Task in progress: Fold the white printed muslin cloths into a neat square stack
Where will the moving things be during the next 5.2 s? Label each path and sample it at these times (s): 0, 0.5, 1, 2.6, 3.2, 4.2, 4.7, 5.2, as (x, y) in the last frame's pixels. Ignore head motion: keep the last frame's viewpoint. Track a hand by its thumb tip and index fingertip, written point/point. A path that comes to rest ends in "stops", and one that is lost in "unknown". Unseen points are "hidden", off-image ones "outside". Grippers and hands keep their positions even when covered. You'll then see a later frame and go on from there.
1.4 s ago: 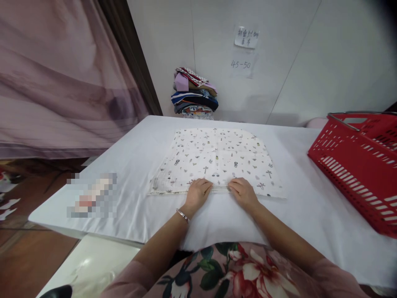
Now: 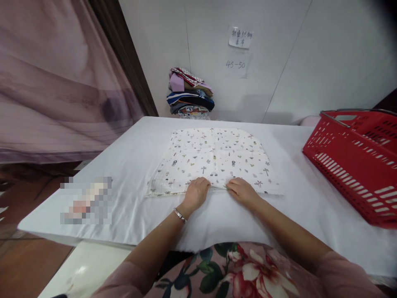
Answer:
left hand: (209, 186)/(210, 187) (208, 189)/(210, 191) (209, 189)/(210, 190) (207, 191)/(210, 190) (206, 196)/(210, 195) (198, 194)/(202, 192) (154, 200)/(162, 189) (178, 193)/(182, 191)

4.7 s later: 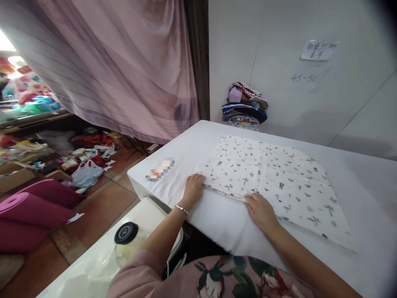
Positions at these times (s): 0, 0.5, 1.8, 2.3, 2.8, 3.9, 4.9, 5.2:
white printed muslin cloth: (265, 174) (264, 173) (263, 173) (263, 173) (263, 173) (263, 173) (262, 178) (260, 180)
left hand: (200, 185)/(208, 179) (221, 187)/(224, 187) (219, 189)/(220, 190) (217, 191)/(218, 192) (218, 189)/(220, 190) (218, 189)/(222, 189) (213, 194)/(217, 193) (211, 194)/(217, 190)
right hand: (249, 202)/(246, 202) (249, 202)/(245, 200) (249, 203)/(245, 199) (249, 202)/(245, 199) (249, 202)/(245, 199) (249, 202)/(244, 198) (246, 209)/(245, 213) (224, 199)/(219, 195)

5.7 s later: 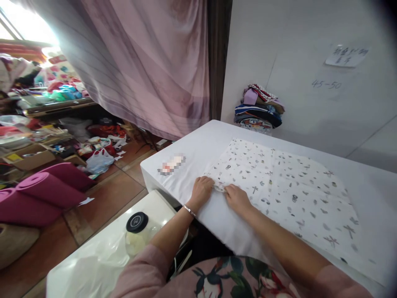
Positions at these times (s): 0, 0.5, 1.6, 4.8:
white printed muslin cloth: (275, 184) (275, 185) (274, 185) (262, 179)
left hand: (210, 187)/(215, 185) (201, 184)/(203, 187) (206, 179)/(205, 180) unknown
right hand: (227, 193)/(225, 192) (227, 193)/(222, 188) (226, 194)/(219, 188) (354, 266)/(364, 277)

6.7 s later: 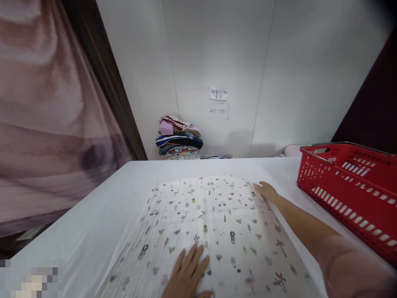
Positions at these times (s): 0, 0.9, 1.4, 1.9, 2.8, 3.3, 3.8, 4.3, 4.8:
left hand: (204, 292)/(210, 259) (205, 293)/(211, 260) (205, 296)/(210, 261) (205, 291)/(210, 259) (195, 251)/(199, 228) (182, 191)/(176, 186) (174, 190)/(167, 185) (168, 201)/(163, 193) (171, 226)/(168, 212)
right hand: (253, 186)/(256, 186) (227, 200)/(227, 200) (229, 193)/(226, 193) (254, 181)/(256, 182) (233, 186)/(232, 180) (220, 188)/(220, 181) (211, 188)/(211, 182) (227, 193)/(227, 185) (245, 204)/(244, 195)

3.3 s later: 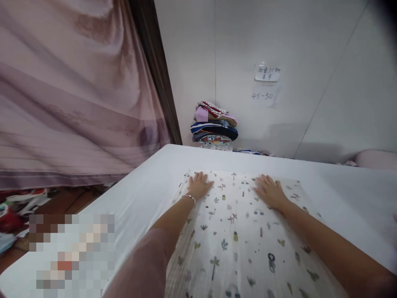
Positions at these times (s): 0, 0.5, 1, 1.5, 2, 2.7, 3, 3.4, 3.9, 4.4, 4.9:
white printed muslin cloth: (234, 228) (234, 228) (234, 228) (234, 228) (234, 228) (232, 243) (232, 236) (231, 230) (233, 231) (234, 233) (240, 245)
left hand: (212, 182)/(206, 175) (204, 178)/(198, 172) (198, 188)/(194, 179) (198, 215)/(197, 199) (202, 257)/(204, 232) outside outside outside outside outside outside
right hand: (255, 189)/(256, 180) (243, 186)/(244, 178) (264, 197)/(264, 187) (289, 219)/(289, 206) (305, 263)/(300, 239) outside/(364, 292) (340, 253)/(335, 250) (327, 226)/(322, 223) (320, 216)/(320, 217) (312, 205)/(315, 207) (323, 225)/(327, 222)

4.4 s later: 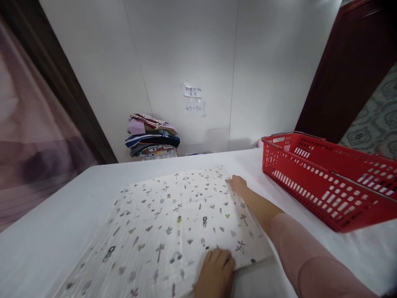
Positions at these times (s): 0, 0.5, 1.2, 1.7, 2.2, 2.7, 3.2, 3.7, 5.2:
white printed muslin cloth: (174, 223) (177, 227) (177, 227) (177, 227) (181, 229) stops
left hand: (233, 270)/(234, 265) (231, 270)/(236, 266) (232, 291)/(234, 272) outside outside outside outside outside outside
right hand: (229, 180)/(232, 181) (235, 190)/(238, 187) (245, 232)/(240, 219) (235, 261)/(228, 243) (190, 297)/outside (190, 296)/(188, 295) (193, 289)/(189, 292) (193, 293)/(187, 296) (193, 291)/(188, 289)

